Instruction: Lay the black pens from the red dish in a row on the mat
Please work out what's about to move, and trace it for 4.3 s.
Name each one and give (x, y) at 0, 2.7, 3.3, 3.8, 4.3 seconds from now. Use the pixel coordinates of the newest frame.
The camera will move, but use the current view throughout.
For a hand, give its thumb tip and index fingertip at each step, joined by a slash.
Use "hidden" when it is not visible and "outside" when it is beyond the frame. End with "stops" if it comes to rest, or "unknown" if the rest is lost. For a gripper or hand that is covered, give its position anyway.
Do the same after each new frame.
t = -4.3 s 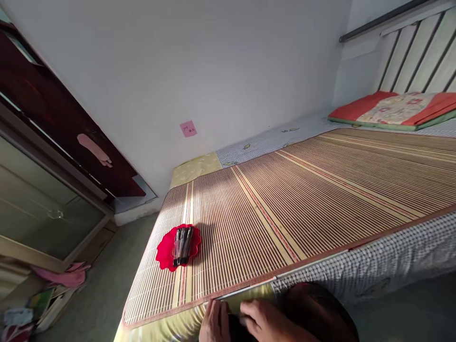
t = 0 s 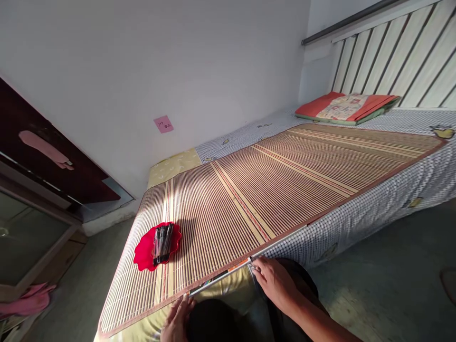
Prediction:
left hand: (188, 299)/(186, 295) (254, 258)/(255, 254) stops
right hand: (257, 268)/(254, 273) (314, 212)/(321, 220) (313, 213)/(321, 216) unknown

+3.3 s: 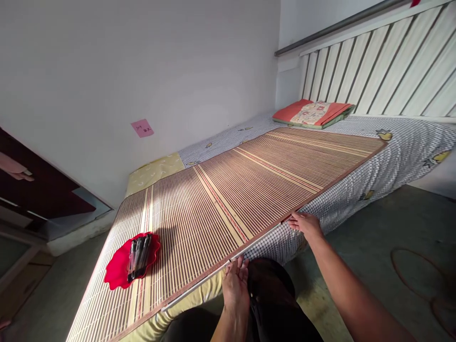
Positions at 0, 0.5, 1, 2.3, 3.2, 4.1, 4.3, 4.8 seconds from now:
left hand: (235, 260)/(235, 256) (235, 259)/(235, 257) (235, 259)/(234, 256) (236, 258)/(236, 259) (236, 265)/(239, 267) (203, 236)/(197, 224) (204, 228)/(199, 219) (201, 220)/(195, 212)

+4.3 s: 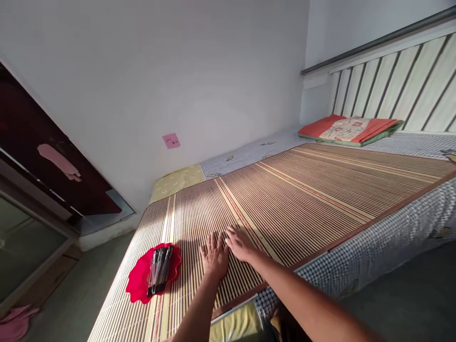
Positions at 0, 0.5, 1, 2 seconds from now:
left hand: (225, 244)/(220, 233) (222, 234)/(215, 224) (211, 236)/(202, 228) (210, 253)/(199, 243)
right hand: (225, 237)/(224, 228) (225, 232)/(228, 219) (259, 217)/(262, 206) (296, 226)/(301, 214)

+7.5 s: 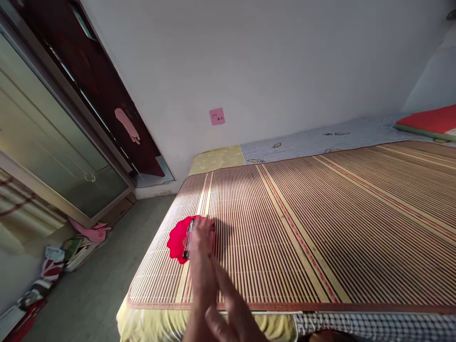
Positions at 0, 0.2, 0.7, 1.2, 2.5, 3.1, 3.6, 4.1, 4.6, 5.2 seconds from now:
black pen with clear barrel: hidden hidden (194, 233) (238, 218) (193, 231) stops
black pen cap: hidden hidden hidden (242, 204) (241, 220) (230, 223) (228, 226) (234, 223) (230, 224) (229, 224)
left hand: (201, 229)/(209, 216) (190, 231)/(189, 231) (204, 235)/(204, 239) (241, 222)/(236, 223) (193, 222)/(194, 224) (195, 223)/(197, 224) (196, 222)/(199, 223) (198, 222)/(200, 224) (197, 223)/(200, 224) (194, 223)/(197, 225)
right hand: (209, 320)/(201, 289) (202, 315)/(196, 310) (220, 277)/(218, 288) (251, 198)/(247, 201) (238, 216)/(236, 214) (230, 219)/(226, 220) (225, 234)/(221, 225) (232, 228)/(228, 221) (228, 227)/(228, 226) (228, 223)/(231, 228)

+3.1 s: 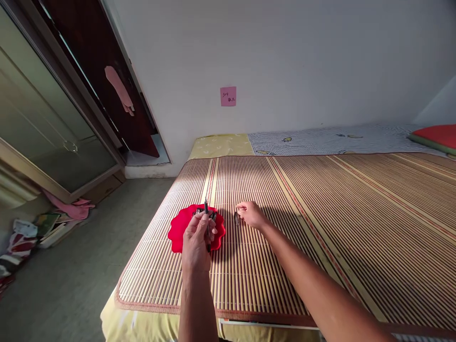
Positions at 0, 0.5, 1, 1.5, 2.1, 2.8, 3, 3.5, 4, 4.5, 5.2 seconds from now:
black pen with clear barrel: (207, 225) (209, 226) (211, 225) (211, 226) (207, 226) (211, 225) (214, 227) (246, 229) (259, 234) (262, 245) (265, 246)
left hand: (209, 213)/(208, 214) (211, 213)/(211, 213) (213, 213)/(212, 214) (212, 213)/(212, 214) (208, 213)/(208, 215) (214, 213)/(213, 216) (216, 213)/(216, 217) (255, 223)/(246, 225) (268, 224)/(264, 234) (267, 224)/(267, 239) (274, 229)/(268, 241)
right hand: (239, 211)/(234, 211) (233, 227)/(228, 216) (240, 221)/(236, 213) (237, 220)/(236, 218) (236, 215)/(240, 221) (238, 224)/(233, 212) (235, 225)/(231, 210) (255, 208)/(250, 214) (265, 213)/(264, 220) (266, 216)/(264, 221) (268, 216)/(264, 221)

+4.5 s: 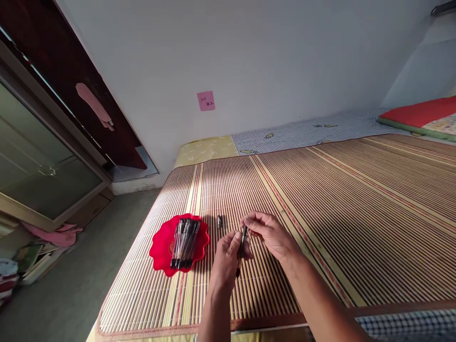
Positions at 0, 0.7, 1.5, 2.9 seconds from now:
black pen with clear barrel: (241, 251) (244, 251) (232, 244) (226, 252)
left hand: (244, 229)/(247, 243) (250, 233)/(249, 245) (239, 233)/(242, 247) (207, 241)/(213, 250)
right hand: (241, 220)/(242, 226) (244, 220)/(243, 225) (295, 192)/(295, 196) (219, 229)/(223, 235)

